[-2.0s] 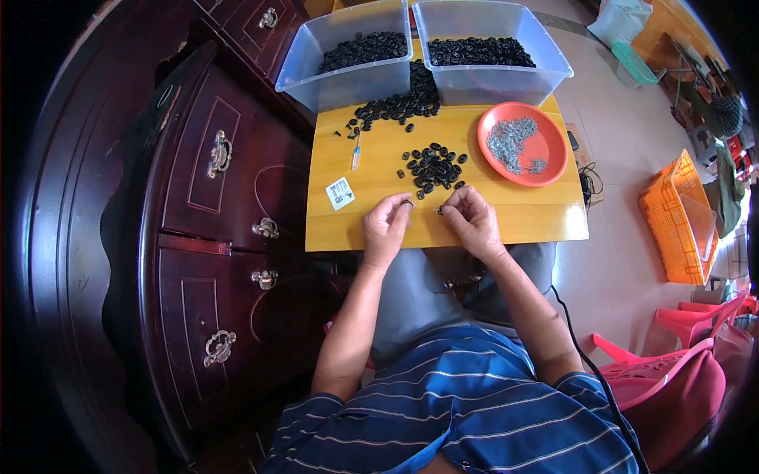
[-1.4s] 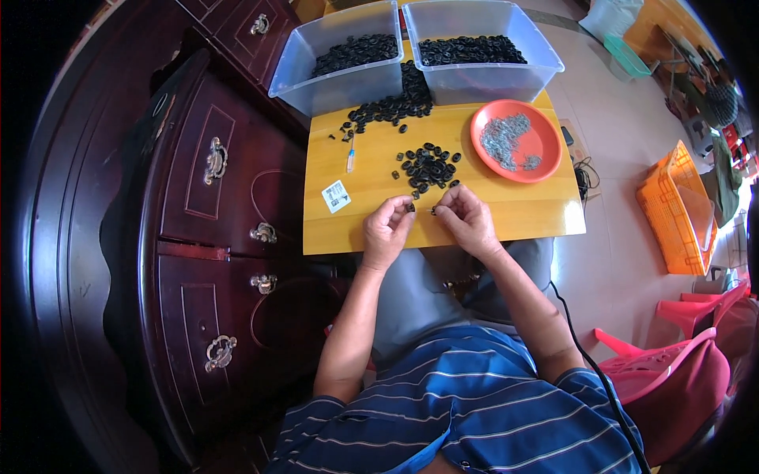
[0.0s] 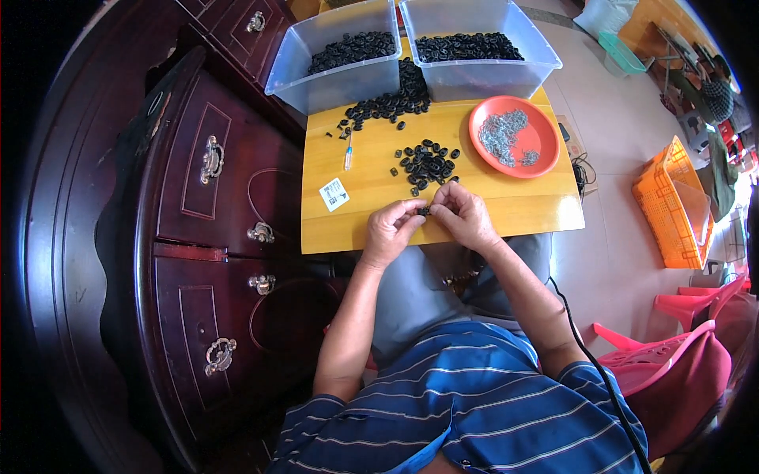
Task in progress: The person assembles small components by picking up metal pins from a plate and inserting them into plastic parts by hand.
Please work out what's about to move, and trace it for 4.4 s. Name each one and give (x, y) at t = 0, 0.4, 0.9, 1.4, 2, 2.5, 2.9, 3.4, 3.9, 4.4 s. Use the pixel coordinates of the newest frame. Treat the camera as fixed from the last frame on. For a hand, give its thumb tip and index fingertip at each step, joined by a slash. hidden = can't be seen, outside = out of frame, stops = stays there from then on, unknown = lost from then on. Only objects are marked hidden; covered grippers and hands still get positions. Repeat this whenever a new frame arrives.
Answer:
black oval plastic shell: (421, 211) (422, 212) (421, 213) (420, 220) (422, 219) (424, 221) (427, 218) (429, 208) (437, 200) (437, 199)
small black plastic insert: (428, 211) (427, 212) (426, 213) (424, 220) (425, 219) (426, 221) (429, 218) (432, 207) (440, 201) (441, 198)
left hand: (423, 219)/(423, 203) (423, 219)/(424, 203) (421, 220)/(423, 204) (420, 229)/(424, 213) (432, 232)/(427, 203) (427, 226)/(432, 205) (429, 223)/(431, 206) (434, 215)/(435, 198) (441, 206)/(443, 192) (448, 207)/(449, 188)
right hand: (434, 208)/(440, 207) (432, 209)/(437, 206) (430, 209)/(435, 205) (426, 218)/(430, 211) (430, 217)/(437, 209) (433, 215)/(438, 210) (437, 212)/(442, 210) (440, 200)/(444, 200) (447, 194)/(452, 196) (447, 190)/(453, 191)

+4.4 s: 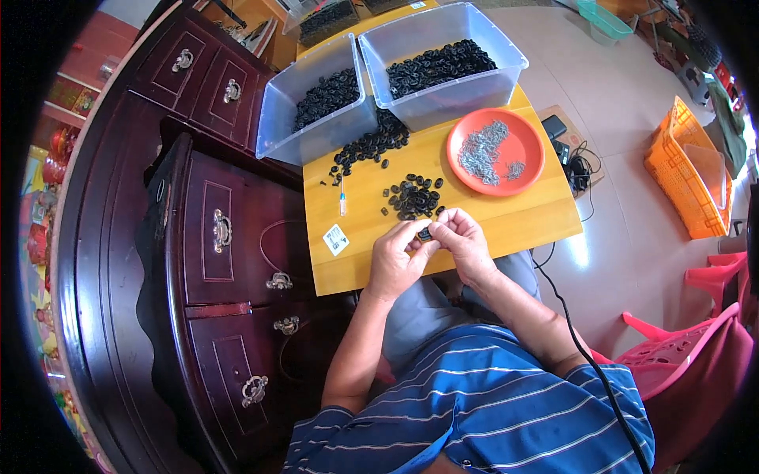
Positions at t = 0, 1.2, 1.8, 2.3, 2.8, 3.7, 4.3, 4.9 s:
small metal pin: hidden hidden hidden hidden hidden (432, 262) (405, 259) (404, 255)
left hand: (434, 241)/(432, 223) (393, 230)/(391, 225) (393, 229)/(391, 225) (393, 231)/(392, 228) (394, 228)/(393, 227) (428, 268)/(427, 258) (403, 262)/(403, 263) (403, 258)/(402, 258)
right hand: (432, 225)/(439, 224) (456, 223)/(457, 218) (507, 153)/(510, 152) (509, 166)/(518, 163) (509, 160)/(518, 163) (436, 269)/(438, 258) (426, 247)/(430, 245) (412, 232)/(414, 227)

